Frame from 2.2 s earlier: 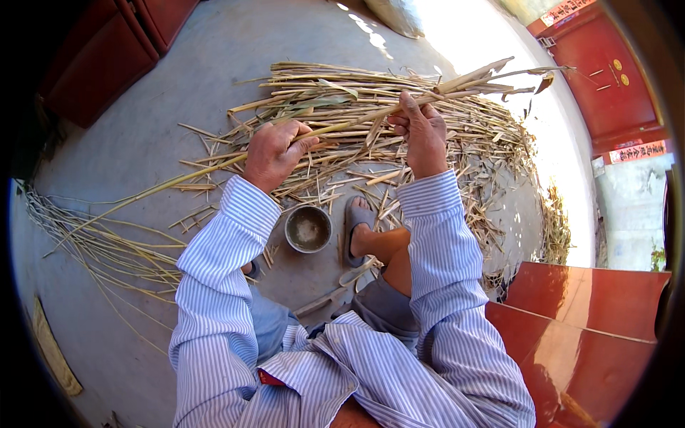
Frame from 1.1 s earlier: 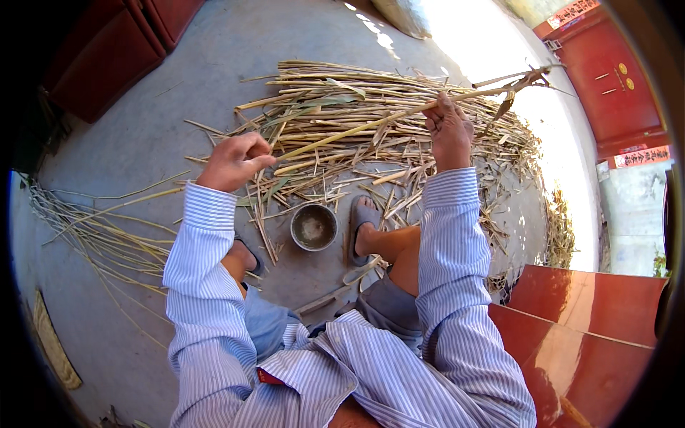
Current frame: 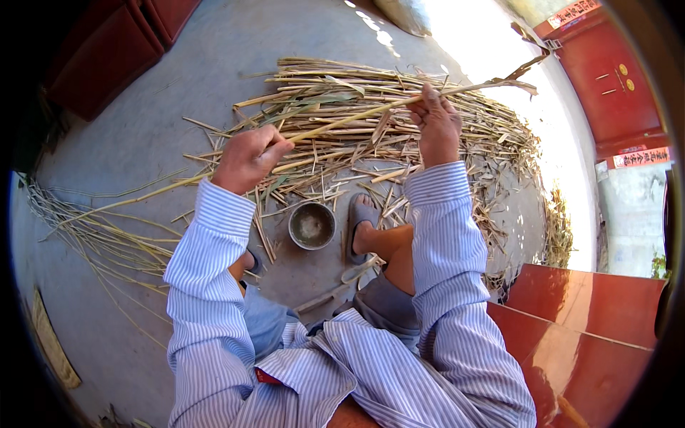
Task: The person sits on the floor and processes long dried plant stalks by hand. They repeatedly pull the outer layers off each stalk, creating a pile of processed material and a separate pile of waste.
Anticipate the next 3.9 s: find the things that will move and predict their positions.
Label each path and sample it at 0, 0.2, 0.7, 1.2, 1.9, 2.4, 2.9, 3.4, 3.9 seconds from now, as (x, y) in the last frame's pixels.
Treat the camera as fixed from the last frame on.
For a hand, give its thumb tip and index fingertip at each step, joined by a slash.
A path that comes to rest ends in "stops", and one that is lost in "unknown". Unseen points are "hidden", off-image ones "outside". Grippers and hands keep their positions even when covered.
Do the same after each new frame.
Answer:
long dried reed stalk: (291, 140) (281, 154) (288, 138) (302, 131) (286, 141) (278, 139) (287, 143) (288, 140) (280, 147)
left hand: (289, 145)/(276, 144) (272, 160)/(263, 156) (295, 145)/(283, 147) (304, 136)/(291, 137) (284, 147)/(271, 146) (272, 150)/(259, 149) (281, 150)/(266, 151) (285, 151)/(271, 150) (274, 156)/(262, 154)
right hand: (429, 88)/(424, 94) (443, 96)/(436, 101) (435, 101)/(424, 102) (370, 100)/(362, 102) (438, 93)/(432, 99) (485, 136)/(478, 136) (407, 100)/(398, 95) (428, 90)/(424, 97) (417, 95)/(409, 101)

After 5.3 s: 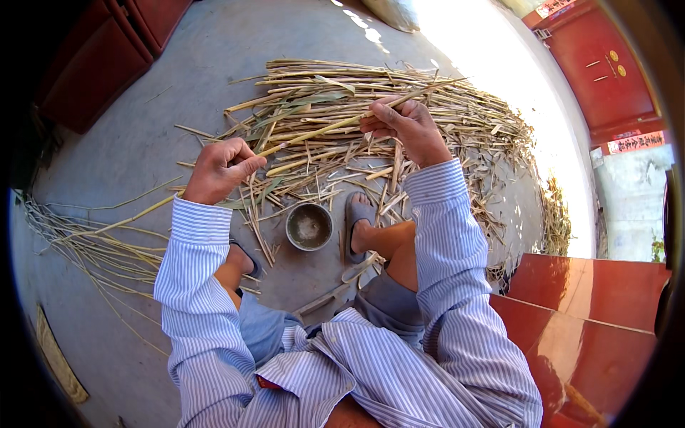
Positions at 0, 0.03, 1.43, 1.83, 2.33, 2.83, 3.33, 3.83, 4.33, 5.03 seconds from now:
long dried reed stalk: (268, 152) (268, 152) (253, 145) (263, 154) (238, 145) (187, 169) (199, 166) (217, 163) (207, 157) (140, 160)
left hand: (264, 161)/(250, 163) (264, 162)/(250, 164) (252, 154)/(238, 153) (259, 167)/(245, 164) (232, 151)/(224, 152) (237, 146)/(227, 145) (223, 158)/(216, 164) (201, 182)/(191, 187) (182, 181)/(171, 187) (218, 140)/(207, 144)
right hand: (379, 104)/(370, 107) (381, 104)/(371, 107) (407, 119)/(426, 108) (418, 86)/(406, 85) (409, 85)/(399, 81) (431, 76)/(416, 71) (401, 80)/(394, 67) (389, 78)/(376, 84) (360, 93)/(349, 101) (363, 104)/(357, 106)

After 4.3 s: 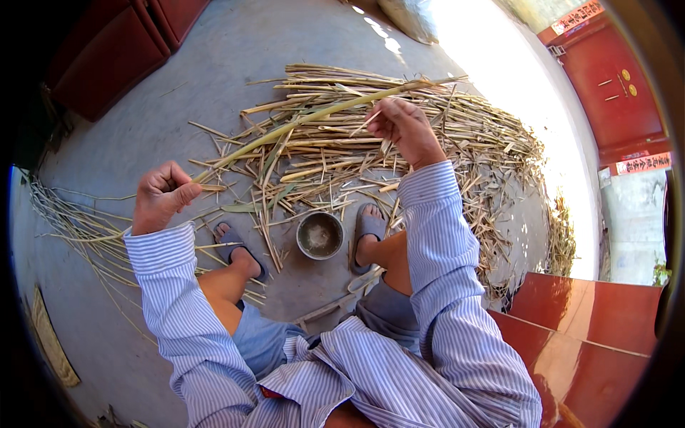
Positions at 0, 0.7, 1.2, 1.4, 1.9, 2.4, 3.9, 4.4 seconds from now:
long dried reed stalk: (225, 162) (154, 158) (168, 132) (169, 132) hidden hidden hidden hidden
bunch of dry husk scraps: (394, 188) (394, 188) (394, 188) (394, 188) (394, 188) (394, 188) (415, 170) (462, 236)
left hand: (198, 185)/(186, 190) (236, 145)/(226, 148) (232, 152)/(227, 155) (234, 154)/(233, 160) (238, 189)/(239, 189) (230, 196)/(221, 186) (256, 203)/(250, 187) (280, 200)/(275, 186)
right hand: (384, 108)/(373, 115) (384, 117)/(377, 119) (371, 141)/(370, 149) (363, 151)/(364, 161) (282, 210)/(275, 215) (229, 205)/(226, 205) (409, 158)/(416, 159) (457, 260)/(457, 255)

